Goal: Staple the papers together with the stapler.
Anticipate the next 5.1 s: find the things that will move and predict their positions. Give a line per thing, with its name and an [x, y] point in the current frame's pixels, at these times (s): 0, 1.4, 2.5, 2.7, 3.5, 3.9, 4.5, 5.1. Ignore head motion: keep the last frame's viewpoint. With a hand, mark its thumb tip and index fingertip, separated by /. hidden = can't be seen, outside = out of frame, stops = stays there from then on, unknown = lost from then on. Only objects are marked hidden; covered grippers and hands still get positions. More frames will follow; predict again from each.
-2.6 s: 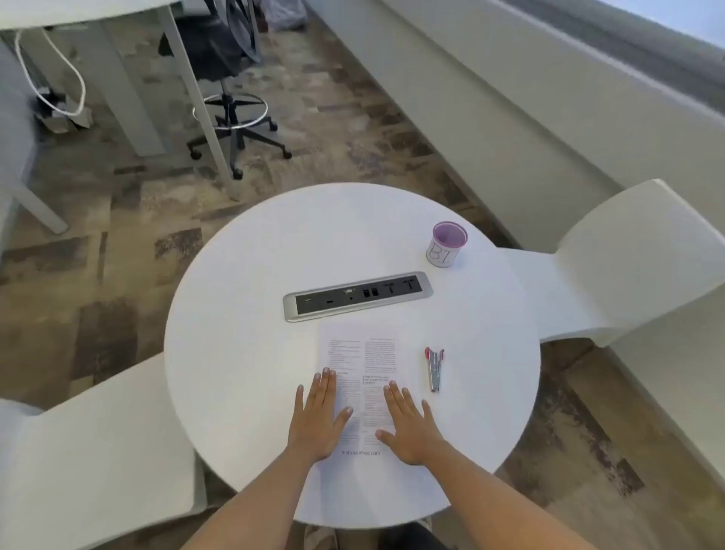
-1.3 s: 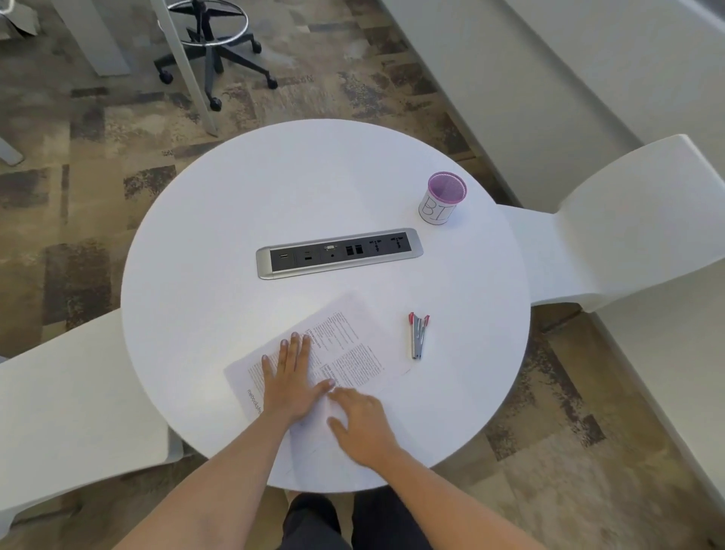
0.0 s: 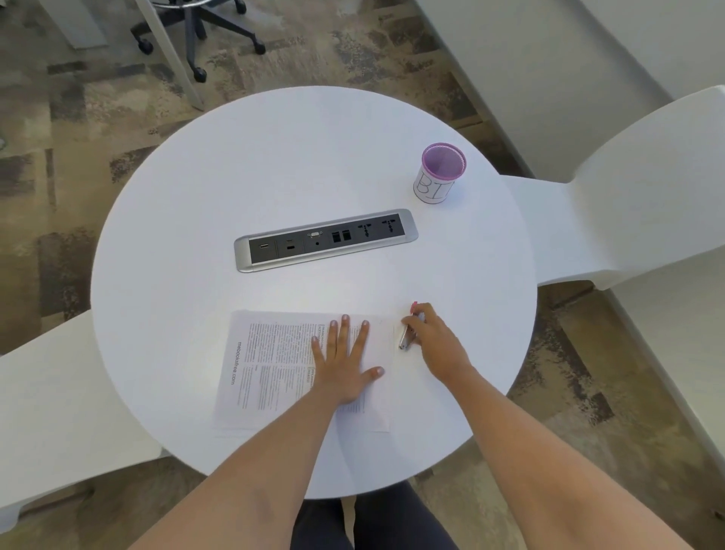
stack of printed papers: [304, 370] [302, 385] stops
small metal stapler with red tips: [410, 329] [404, 356] [399, 349] [399, 348] [409, 348] [403, 354] stops
left hand: [382, 366]/[362, 321] [399, 390]/[374, 333] [399, 392]/[377, 329] stops
right hand: [405, 335]/[402, 322] [404, 356]/[406, 353] [394, 349]/[394, 358] [394, 348]/[394, 363] [404, 349]/[403, 344] [406, 356]/[398, 352] [410, 357]/[396, 345] [409, 361]/[394, 346]

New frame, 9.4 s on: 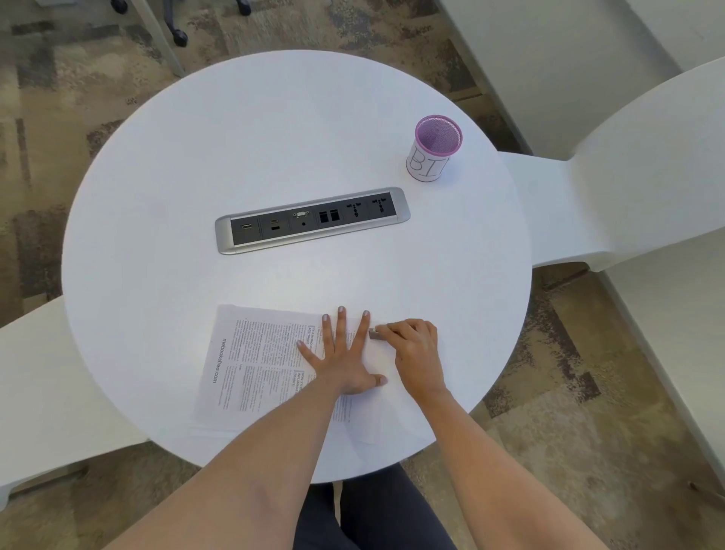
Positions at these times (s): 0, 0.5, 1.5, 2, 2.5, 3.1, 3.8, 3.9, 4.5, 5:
stack of printed papers: [288, 371] [288, 371] [288, 371] [287, 372] [294, 374] [319, 356] [346, 356] [356, 351] [418, 316] [291, 367]
small metal stapler with red tips: [379, 335] [380, 333] [415, 328] [389, 338] [393, 341] [418, 303] [431, 297] [420, 302] [383, 345] [447, 340]
left hand: [387, 381]/[364, 314] [388, 380]/[364, 312] [389, 380]/[362, 312] [365, 359]/[364, 307] [370, 347]/[363, 306] [372, 273]/[368, 281] [353, 250]/[328, 226] [354, 259]/[346, 239] [328, 263]/[349, 284] [316, 232]/[321, 276]
right hand: [398, 341]/[379, 330] [395, 339]/[380, 326] [413, 332]/[416, 329] [375, 349]/[383, 336] [369, 345]/[387, 356] [384, 296]/[403, 309] [400, 278]/[431, 327] [390, 284]/[416, 331] [337, 317]/[354, 322] [422, 328]/[422, 298]

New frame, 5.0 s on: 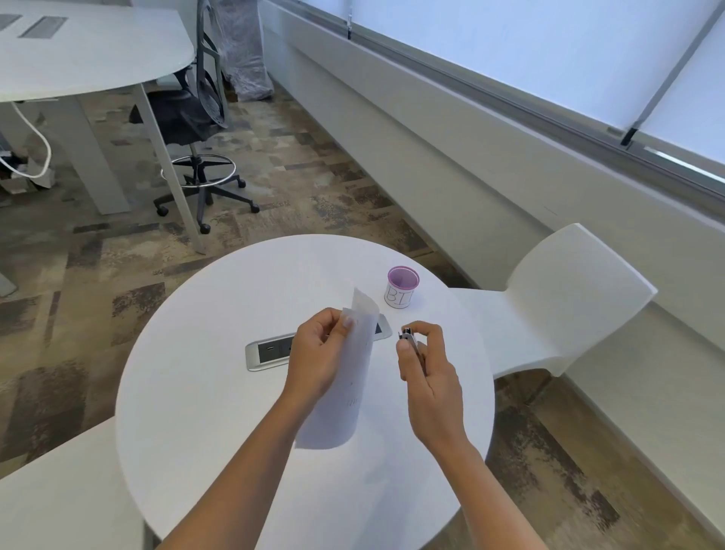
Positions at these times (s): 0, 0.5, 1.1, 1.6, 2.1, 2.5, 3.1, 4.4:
stack of printed papers: [340, 383] [358, 409] [341, 434] [350, 426] [353, 426] [359, 413] [356, 439] [358, 433]
small metal stapler with red tips: [415, 349] [404, 351] [404, 343] [409, 336] [411, 339] [411, 340] [409, 347] [423, 369]
left hand: [348, 315]/[352, 335] [373, 318]/[375, 338] [380, 316]/[382, 337] [378, 311]/[382, 332] [382, 309]/[387, 330] [387, 310]/[388, 335] [388, 321]/[389, 341] [391, 328]/[391, 345]
right hand: [403, 342]/[401, 333] [395, 351]/[390, 331] [406, 349]/[401, 325] [408, 341]/[407, 317] [414, 344]/[412, 320] [417, 347]/[411, 324] [419, 349]/[410, 332] [406, 365]/[411, 345]

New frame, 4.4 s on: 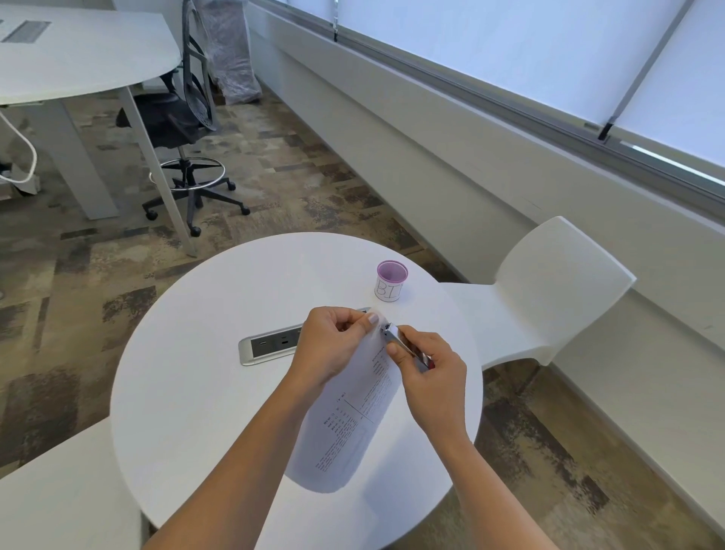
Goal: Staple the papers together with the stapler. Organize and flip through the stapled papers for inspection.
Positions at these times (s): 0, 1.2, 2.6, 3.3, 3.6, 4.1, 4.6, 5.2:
stack of printed papers: [346, 406] [310, 382] [321, 387] [328, 392] [331, 392] [336, 384] [335, 374] [326, 306]
small metal stapler with red tips: [407, 347] [401, 410] [396, 420] stops
left hand: [376, 310]/[377, 327] [317, 320]/[320, 337] [322, 317]/[329, 330] [342, 316]/[349, 329] [351, 317]/[356, 330] [350, 306]/[356, 321] [346, 289]/[351, 304] [315, 250]/[319, 266]
right hand: [391, 345]/[396, 326] [397, 406]/[400, 420] [356, 329]/[351, 333] [351, 328]/[348, 338] [352, 325]/[353, 340] [356, 319]/[359, 330] [365, 299]/[363, 303] [395, 262]/[392, 266]

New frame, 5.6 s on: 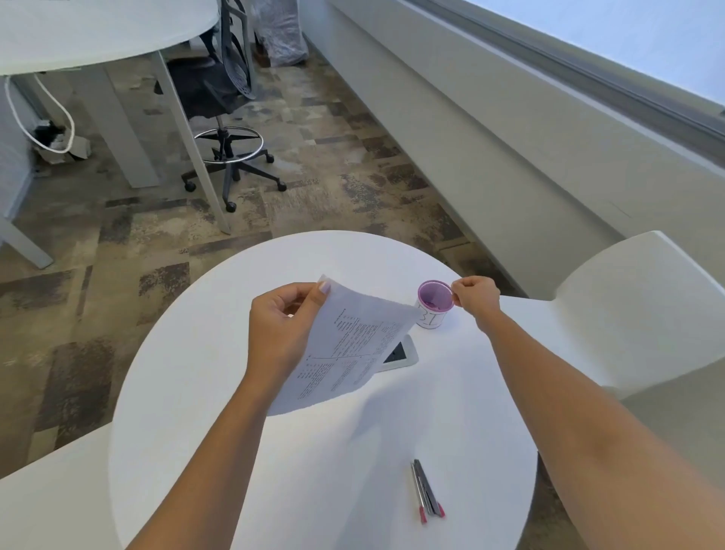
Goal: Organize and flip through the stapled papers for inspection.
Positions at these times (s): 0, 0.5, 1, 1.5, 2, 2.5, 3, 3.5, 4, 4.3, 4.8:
stack of printed papers: [336, 346] [333, 332] [336, 345] [344, 378] [319, 396] [314, 431] [319, 454] [327, 447] [336, 454] stops
left hand: [325, 278]/[332, 293] [331, 265]/[338, 279] [337, 277]/[342, 292] [336, 317]/[342, 319] [282, 394]/[263, 375] [258, 403]/[267, 405] [253, 410]/[263, 410] [240, 412]/[265, 417] [254, 421]/[277, 424] [251, 423]/[278, 428] [253, 431]/[279, 438]
right hand: [459, 290]/[451, 292] [459, 289]/[454, 288] [401, 268]/[397, 272] [384, 349]/[382, 352] [382, 382]/[372, 372] [376, 419]/[365, 404] [385, 425]/[378, 408] [394, 422]/[387, 404] [399, 433]/[392, 418] [402, 435]/[395, 420] [403, 437]/[403, 428]

